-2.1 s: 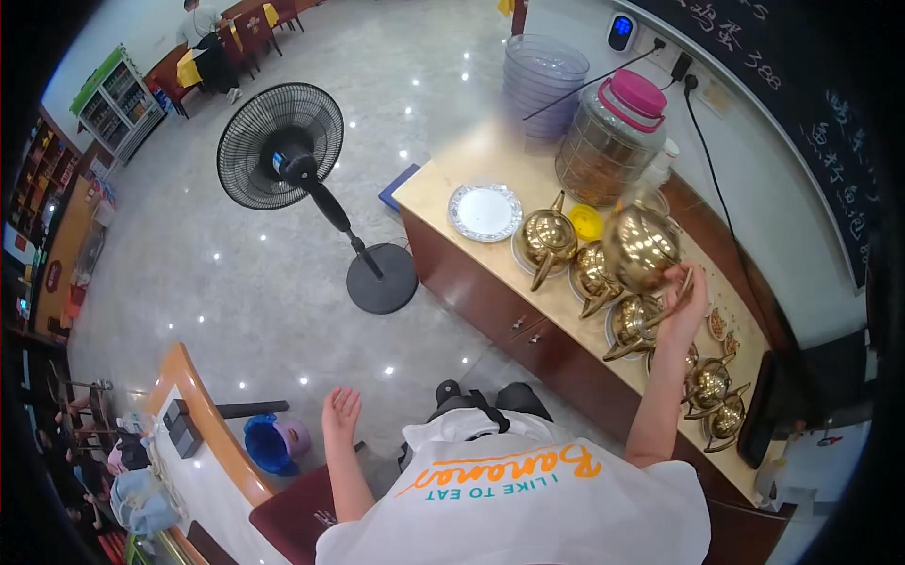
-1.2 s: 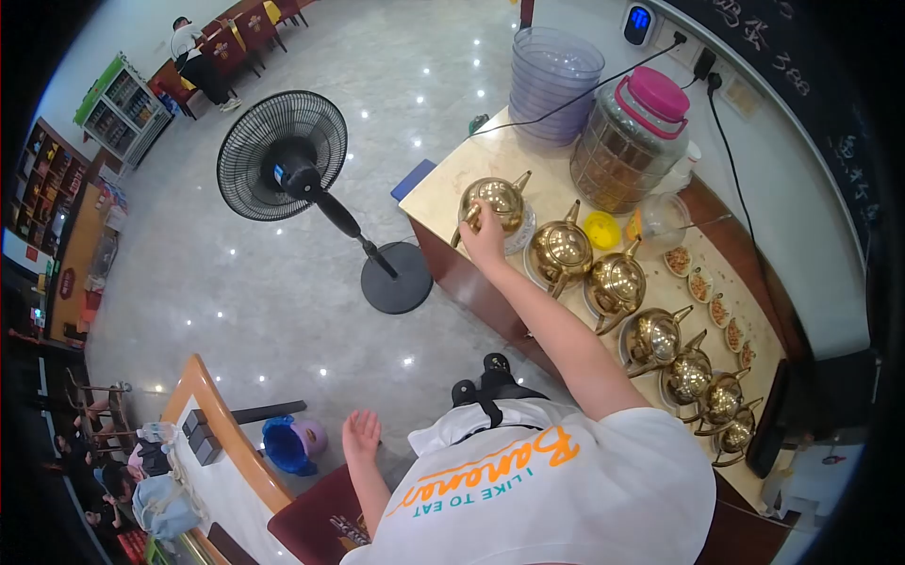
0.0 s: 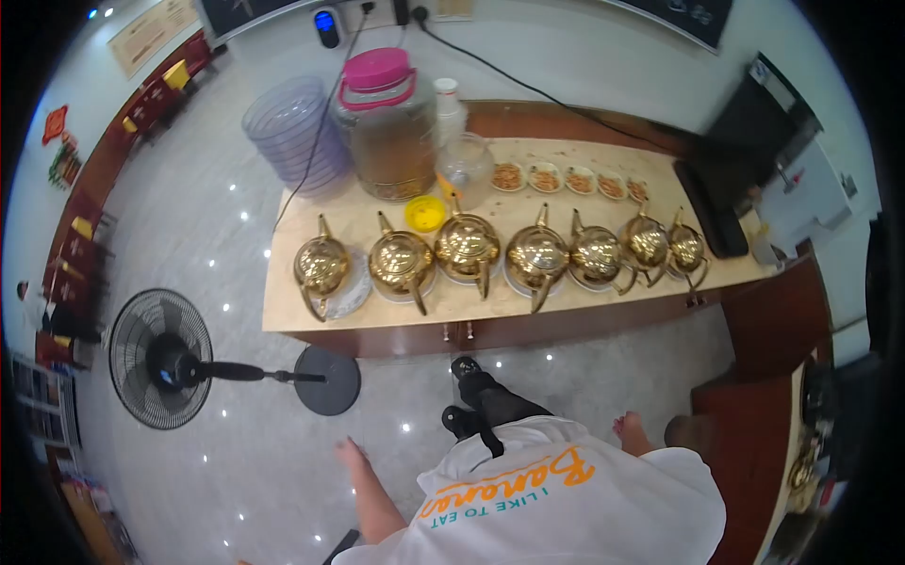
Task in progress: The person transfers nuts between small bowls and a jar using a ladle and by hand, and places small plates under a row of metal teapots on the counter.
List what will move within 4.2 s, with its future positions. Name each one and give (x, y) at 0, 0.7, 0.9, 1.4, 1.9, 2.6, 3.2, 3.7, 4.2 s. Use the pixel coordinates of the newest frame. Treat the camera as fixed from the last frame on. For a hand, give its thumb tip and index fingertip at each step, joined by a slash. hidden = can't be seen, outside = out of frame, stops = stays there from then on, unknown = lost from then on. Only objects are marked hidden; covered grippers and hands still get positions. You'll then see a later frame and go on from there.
metal ladle: (489, 143) (489, 143) (489, 143) (489, 143) (489, 143) (489, 143) (489, 143) (485, 141) (474, 113)
left hand: (345, 432)/(336, 439) (298, 320)/(279, 308) (295, 302)/(286, 291) (323, 309)/(309, 308) (387, 267)/(387, 257) (601, 199)/(607, 184) (395, 299)/(385, 293) (381, 309)/(382, 307) (388, 335)/(383, 332)
right hand: (619, 414)/(617, 417) (618, 407)/(613, 408) (640, 382)/(635, 384) (673, 351)/(667, 351) (692, 226)/(697, 220) (563, 265)/(548, 224) (586, 210)/(605, 175) (488, 121)/(496, 118) (490, 102)/(488, 104)

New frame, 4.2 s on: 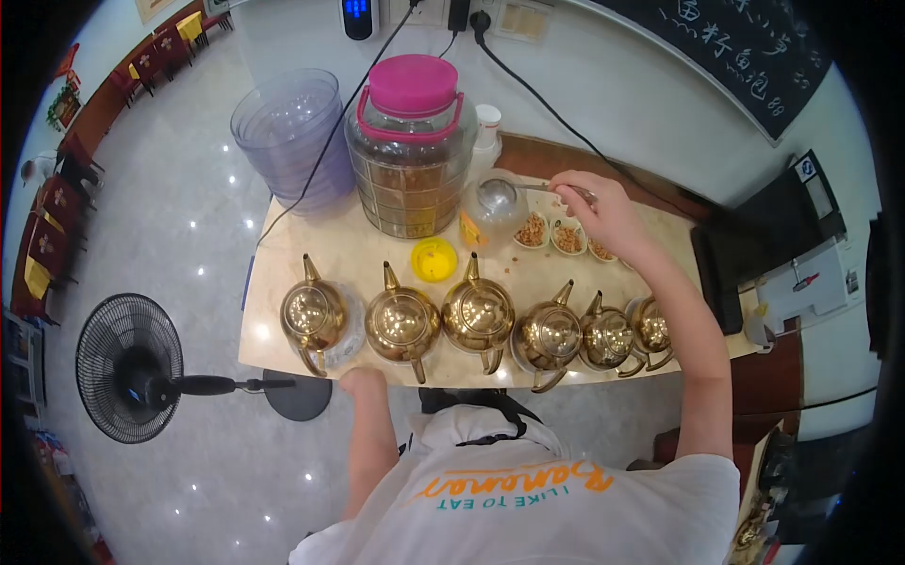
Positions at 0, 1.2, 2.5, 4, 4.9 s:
metal ladle: (534, 188) (476, 245) (493, 272) stops
small clear plastic jar: (492, 212) (492, 212) (492, 212) (495, 210) (517, 224)
small cream bowl: (530, 230) (530, 230) (530, 230) (539, 186) (529, 192)
left hand: (375, 385)/(369, 377) (355, 366)/(358, 363) (515, 245)/(481, 205) (522, 229)/(477, 189) (535, 241)/(502, 191)
right hand: (564, 188)/(558, 186) (527, 227)/(516, 230) (545, 226)/(549, 212) (562, 172)/(562, 174) (551, 171)/(553, 172)

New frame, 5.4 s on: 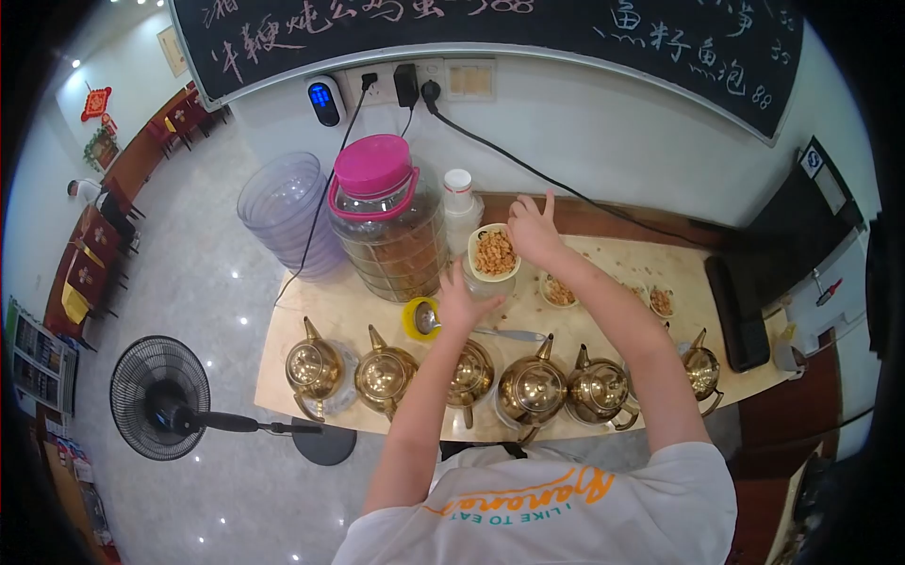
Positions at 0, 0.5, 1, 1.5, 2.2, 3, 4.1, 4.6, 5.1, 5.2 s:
small cream bowl: (493, 253) (488, 252) (483, 254) (468, 258) (540, 242) (522, 286) stops
small cream bowl: (557, 291) (557, 291) (557, 291) (557, 291) (557, 291) (555, 294) (531, 242) (501, 247) (493, 246) (491, 248)
right hand: (510, 229)/(516, 229) (507, 233)/(507, 227) (502, 230)/(500, 223) (478, 246)/(477, 233) (560, 230)/(559, 229) (540, 269)/(545, 271) (561, 231)/(565, 233) (524, 230)/(532, 234) (512, 225)/(517, 219) (509, 226)/(513, 221)

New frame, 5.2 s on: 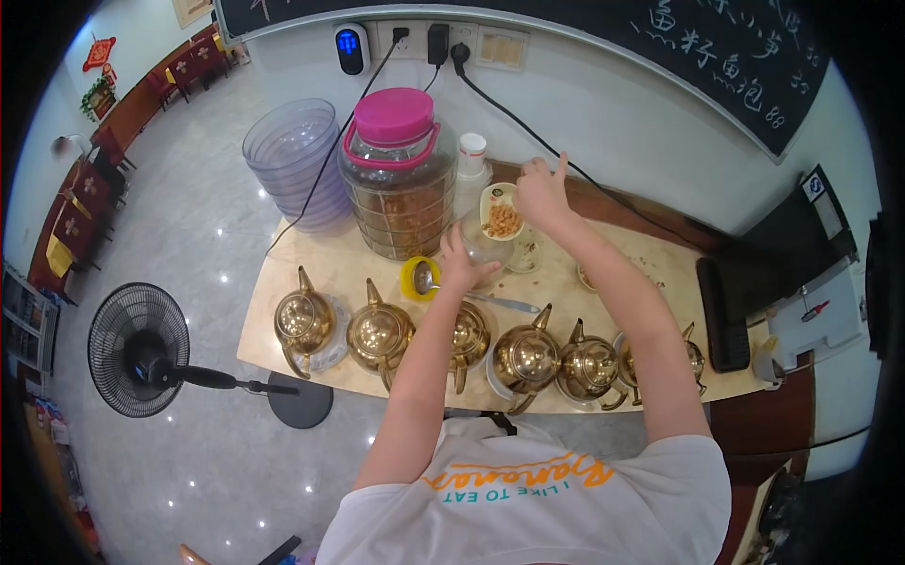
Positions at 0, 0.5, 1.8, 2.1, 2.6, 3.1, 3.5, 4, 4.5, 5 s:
small cream bowl: (502, 212) (477, 222) (531, 251) (523, 251) (524, 255) stops
small cream bowl: (591, 275) (591, 275) (591, 275) (591, 275) (591, 275) (591, 275) (588, 272) (567, 291) (555, 301) (558, 275)
right hand: (524, 192)/(528, 188) (491, 214)/(489, 204) (552, 245)/(552, 247) (543, 245)/(542, 243) (544, 258)/(540, 246) (555, 254)/(556, 254) (601, 269)/(603, 259) (587, 285)/(584, 273) (573, 289)/(575, 291) (577, 272)/(577, 280)

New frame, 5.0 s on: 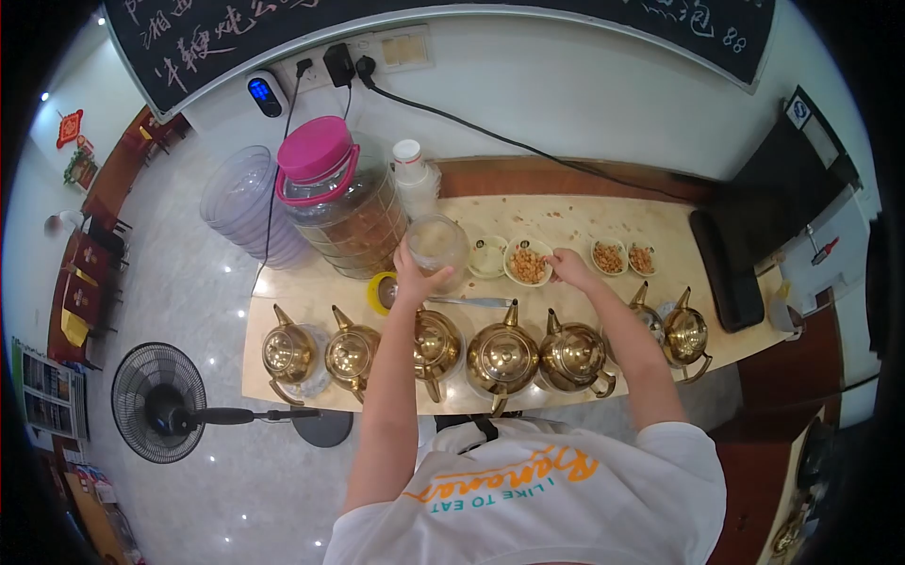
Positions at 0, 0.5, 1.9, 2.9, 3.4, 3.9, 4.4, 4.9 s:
small cream bowl: (529, 263) (452, 220) (414, 235) (492, 253) stops
small cream bowl: (608, 257) (608, 257) (608, 257) (608, 257) (608, 257) (595, 250) (480, 209) (443, 207)
right hand: (546, 258)/(549, 265) (476, 207)/(480, 215) (443, 250)/(435, 230) (511, 243)/(512, 241) (563, 241)/(559, 247) (593, 261)/(585, 263) (503, 217)/(504, 233) (465, 206)/(475, 210)

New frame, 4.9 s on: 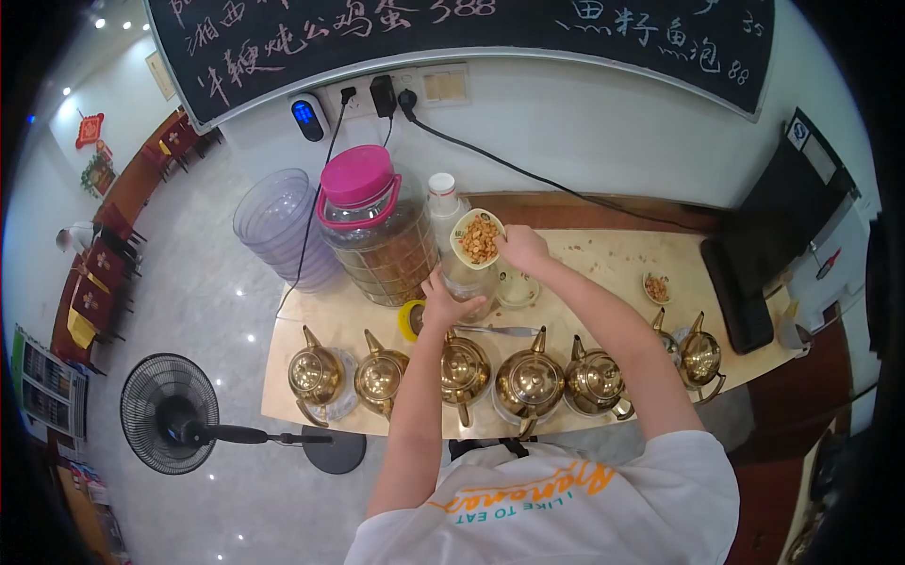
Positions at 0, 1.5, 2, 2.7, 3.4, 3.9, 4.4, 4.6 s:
small cream bowl: (478, 237) (519, 283) (515, 288) (515, 288) (515, 288) hidden hidden hidden
small cream bowl: (656, 288) (656, 288) (656, 288) (647, 278) (489, 246) (455, 248) (522, 273) (521, 281)
right hand: (500, 237)/(508, 241) (533, 288)/(533, 301) (640, 268)/(633, 272) (637, 285)/(638, 288) (513, 252)/(506, 243) (493, 267)/(470, 238) (541, 274)/(540, 267) (540, 284)/(537, 280)

